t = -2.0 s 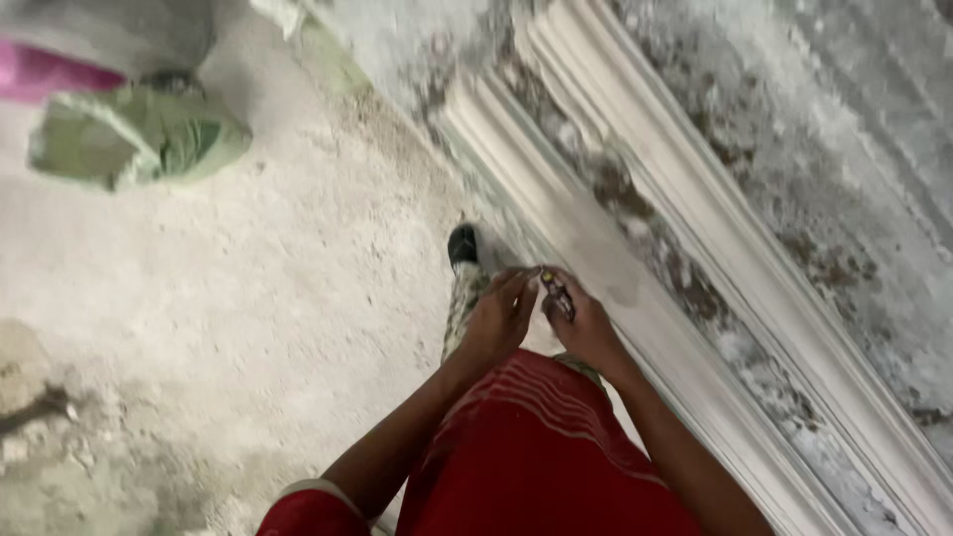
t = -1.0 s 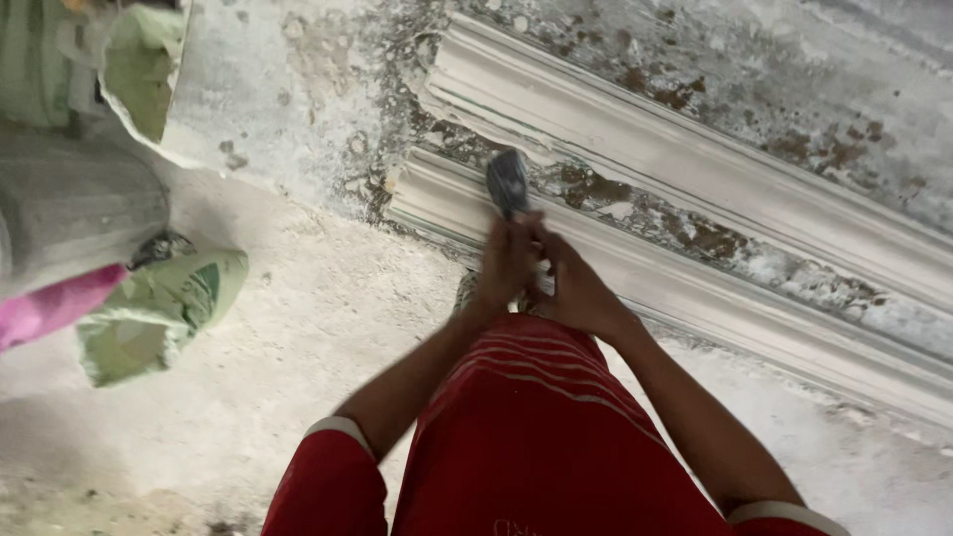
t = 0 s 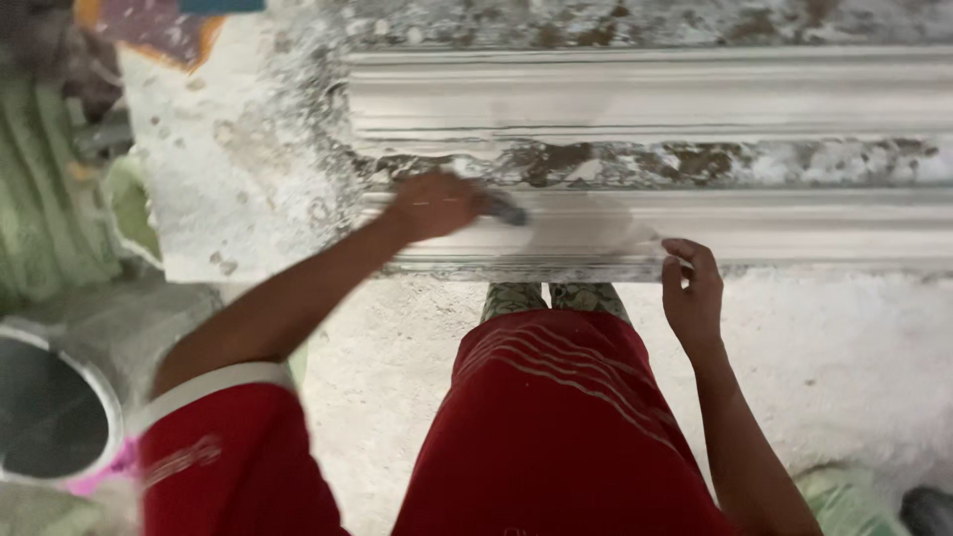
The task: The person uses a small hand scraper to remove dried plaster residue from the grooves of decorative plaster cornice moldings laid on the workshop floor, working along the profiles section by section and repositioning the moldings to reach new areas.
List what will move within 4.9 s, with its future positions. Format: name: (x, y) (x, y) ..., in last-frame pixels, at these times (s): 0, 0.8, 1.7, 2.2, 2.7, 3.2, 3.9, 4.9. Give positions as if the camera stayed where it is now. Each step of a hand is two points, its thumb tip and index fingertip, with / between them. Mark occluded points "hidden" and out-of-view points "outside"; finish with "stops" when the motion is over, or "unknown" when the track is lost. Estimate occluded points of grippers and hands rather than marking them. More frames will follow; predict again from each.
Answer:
small metal hand scraper: (488, 204) (729, 185) outside outside outside outside outside outside
left hand: (455, 212)/(471, 197) (706, 192)/(718, 175) outside outside outside outside outside outside
right hand: (671, 257)/(671, 242) (796, 286)/(799, 271) outside outside outside outside outside outside

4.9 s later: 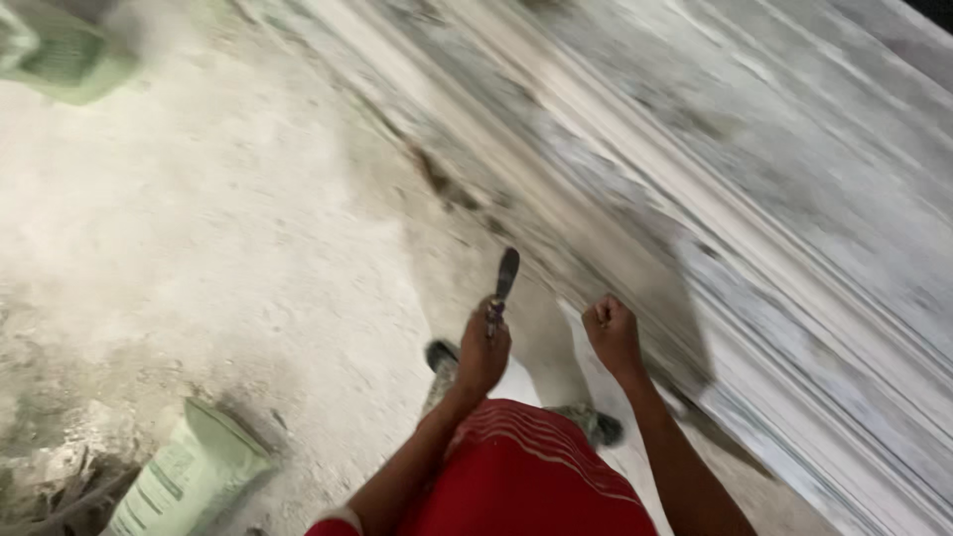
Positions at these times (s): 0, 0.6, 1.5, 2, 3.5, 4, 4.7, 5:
small metal hand scraper: (502, 290) (332, 203) outside outside outside outside outside outside
left hand: (503, 324)/(494, 293) (344, 221)/(317, 192) outside outside outside outside outside outside
right hand: (586, 301)/(602, 317) (377, 188)/(384, 189) outside outside (269, 51)/(280, 81) (298, 71)/(330, 83) (297, 42)/(338, 63) (293, 31)/(330, 48)

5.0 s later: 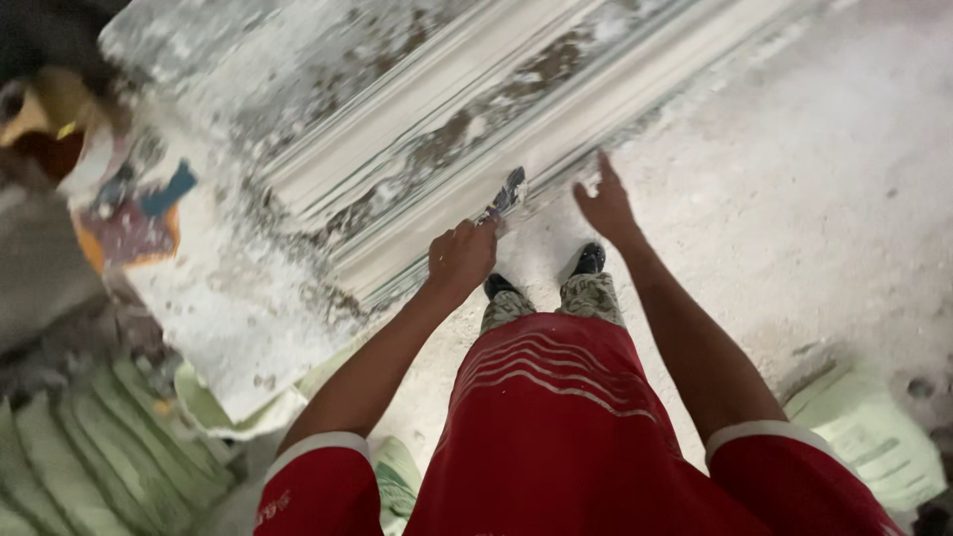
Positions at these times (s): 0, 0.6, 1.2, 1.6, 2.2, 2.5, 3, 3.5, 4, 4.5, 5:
small metal hand scraper: (499, 204) (586, 134) (570, 144) (703, 49) outside outside outside outside outside outside outside
left hand: (490, 237)/(492, 228) (569, 169)/(574, 160) (556, 168)/(561, 157) (690, 77)/(693, 72) outside outside outside outside outside outside outside
right hand: (566, 178)/(599, 135) (593, 180)/(620, 139) (630, 150)/(656, 108) (692, 136)/(723, 97) (885, 86)/(906, 55) outside outside outside outside outside outside

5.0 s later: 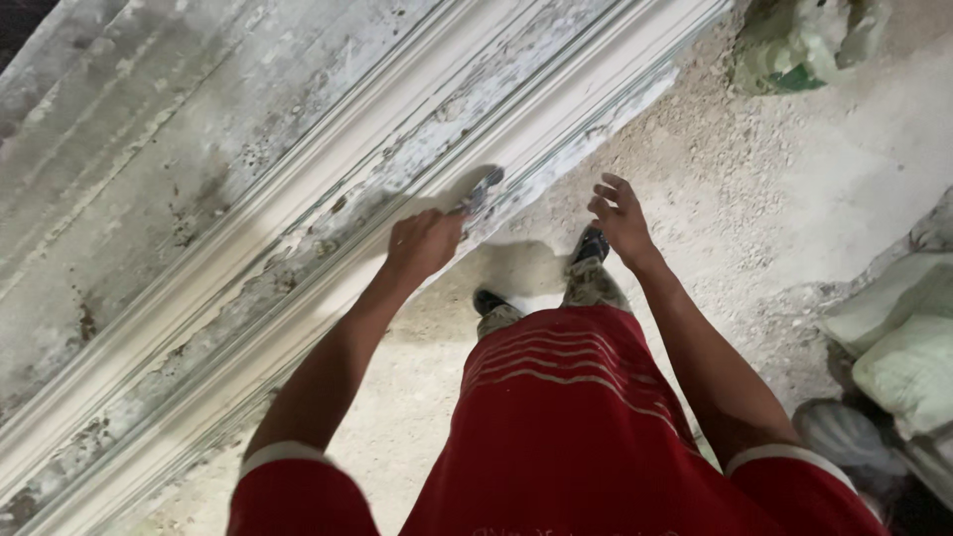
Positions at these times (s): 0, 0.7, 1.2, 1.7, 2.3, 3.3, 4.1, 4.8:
small metal hand scraper: (471, 201) (499, 177) (518, 158) (648, 51) (694, 5) outside (569, 8) (562, 141)
left hand: (462, 220)/(469, 215) (485, 199)/(493, 191) (516, 165)/(528, 153) (636, 77)/(642, 76) (685, 28)/(696, 26) outside (585, 4)/(579, 23) (566, 155)/(561, 124)
right hand: (586, 190)/(598, 161) (624, 104)/(668, 61) (636, 94)/(663, 81) (647, 87)/(657, 76) (643, 73)/(650, 59) (634, 93)/(629, 93) (635, 98)/(629, 101) (651, 81)/(678, 66)

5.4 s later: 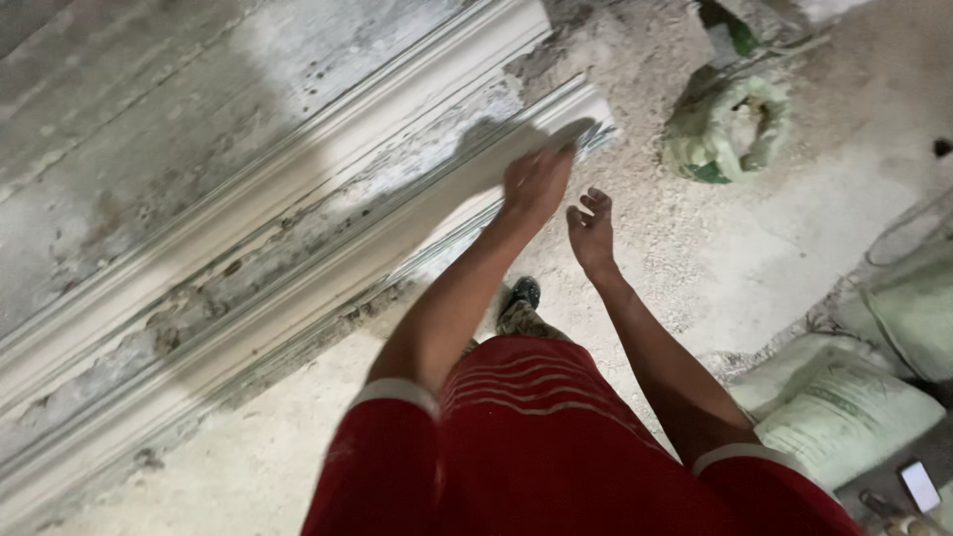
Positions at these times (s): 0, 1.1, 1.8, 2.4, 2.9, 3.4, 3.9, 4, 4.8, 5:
small metal hand scraper: (573, 147) (545, 199) (469, 277) (392, 367) outside outside outside outside outside outside
left hand: (577, 142)/(575, 143) (556, 198)/(560, 203) (484, 271)/(486, 277) (404, 395)/(387, 373) outside outside outside outside outside outside
right hand: (562, 192)/(588, 167) (591, 214)/(605, 198) (564, 239)/(565, 230) (414, 358)/(419, 347) (203, 519)/(228, 502) outside outside outside outside outside

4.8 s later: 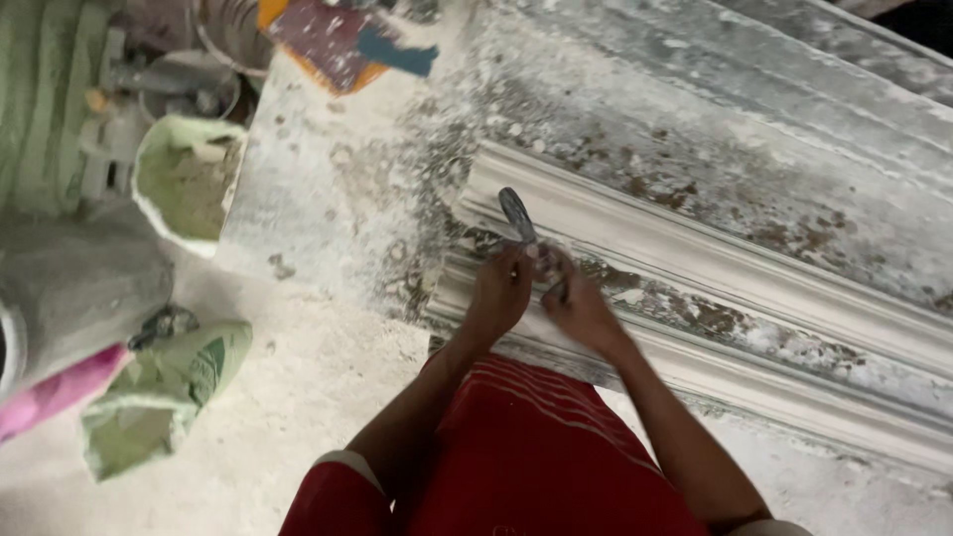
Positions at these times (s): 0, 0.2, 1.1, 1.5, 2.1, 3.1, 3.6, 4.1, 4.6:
small metal hand scraper: (529, 238) (574, 216) (544, 201) (570, 201) (608, 197) (408, 171) (251, 191) (390, 173) (477, 165)
left hand: (530, 258)/(527, 242) (543, 227)/(528, 195) (510, 210)/(509, 193) (479, 219)/(483, 172) (512, 232)/(498, 193) (407, 194)/(418, 180) (270, 195)/(244, 185) (389, 206)/(365, 173) (455, 179)/(464, 151)
right hand: (542, 298)/(548, 244) (574, 246)/(583, 213) (543, 217)/(542, 200) (552, 207)/(553, 197) (601, 203)/(599, 210) (430, 215)/(428, 188) (455, 215)/(447, 206) (558, 218)/(549, 210) (636, 297)/(643, 286)

